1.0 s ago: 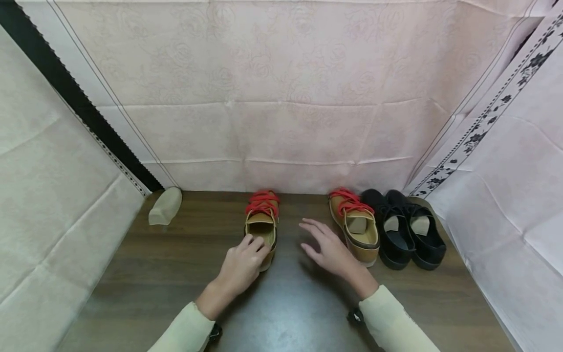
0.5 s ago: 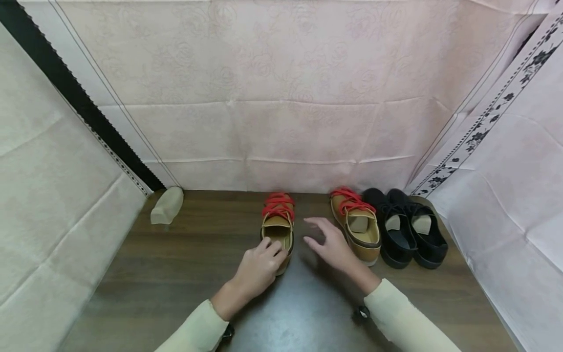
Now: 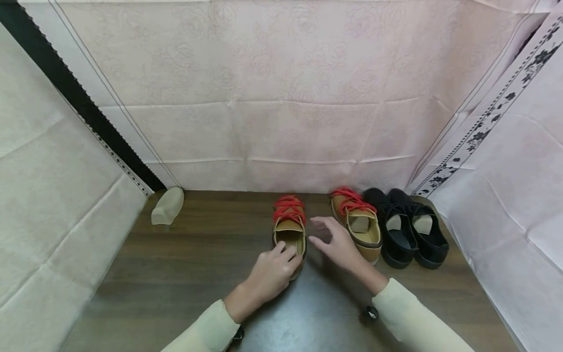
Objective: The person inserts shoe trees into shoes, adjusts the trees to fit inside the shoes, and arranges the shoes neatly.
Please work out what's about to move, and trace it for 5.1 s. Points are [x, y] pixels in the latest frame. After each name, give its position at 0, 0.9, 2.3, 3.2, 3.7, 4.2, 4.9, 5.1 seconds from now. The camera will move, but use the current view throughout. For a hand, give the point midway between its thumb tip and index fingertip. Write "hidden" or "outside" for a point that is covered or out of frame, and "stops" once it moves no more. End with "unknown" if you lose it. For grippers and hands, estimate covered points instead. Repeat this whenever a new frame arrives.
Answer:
tan shoe with red laces: [289, 234] [297, 242] [298, 249] stops
left hand: [294, 259] [300, 270] [286, 261] [233, 229] [198, 215] [178, 208] [162, 209] [162, 210]
right hand: [308, 229] [307, 237] [306, 241] stops

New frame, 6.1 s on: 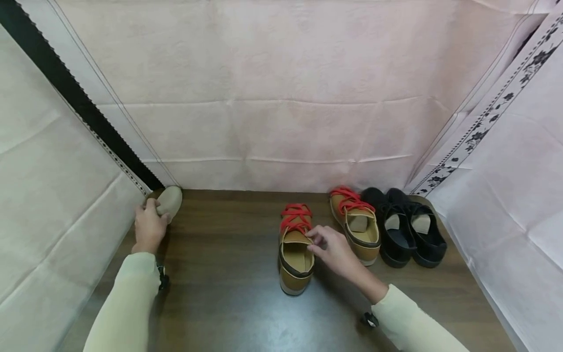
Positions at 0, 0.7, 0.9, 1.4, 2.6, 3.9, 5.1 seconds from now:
beige shoe tree: [167, 203] [168, 204] [170, 203] [176, 203] [196, 208] [238, 219] [270, 248]
left hand: [160, 210] [160, 206] [161, 204] [167, 204] [185, 211] [228, 224] [261, 246]

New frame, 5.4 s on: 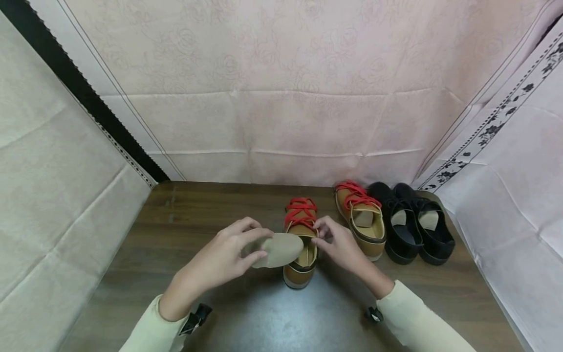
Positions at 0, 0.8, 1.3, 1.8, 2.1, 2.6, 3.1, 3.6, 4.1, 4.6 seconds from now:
beige shoe tree: [277, 249] [290, 253] [298, 253] [303, 252] stops
left hand: [269, 246] [286, 249] [297, 248] [305, 249] [307, 249] [308, 249] [305, 248] [308, 246] stops

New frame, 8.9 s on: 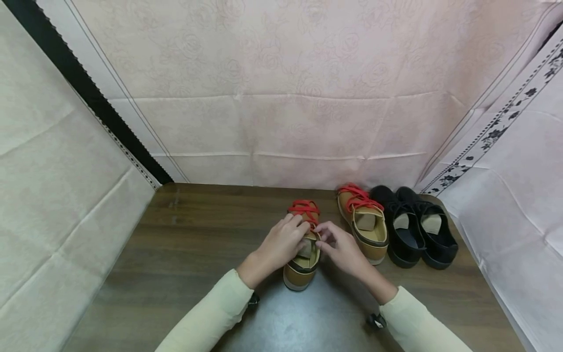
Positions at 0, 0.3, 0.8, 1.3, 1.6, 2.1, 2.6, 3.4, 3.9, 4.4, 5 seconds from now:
tan shoe with red laces: [302, 244] [302, 245] [302, 244] [301, 245] [302, 245] [302, 244] [302, 245] [302, 244] [302, 243] [309, 235] [322, 226]
left hand: [306, 237] [306, 237] [306, 235] [303, 234] [304, 233] [303, 232] [304, 244] [301, 270] [304, 269] [311, 260] [325, 247]
right hand: [314, 237] [314, 237] [314, 238] [314, 238] [314, 237] [314, 237] [317, 235] [326, 234] [331, 232] [336, 230] [348, 226]

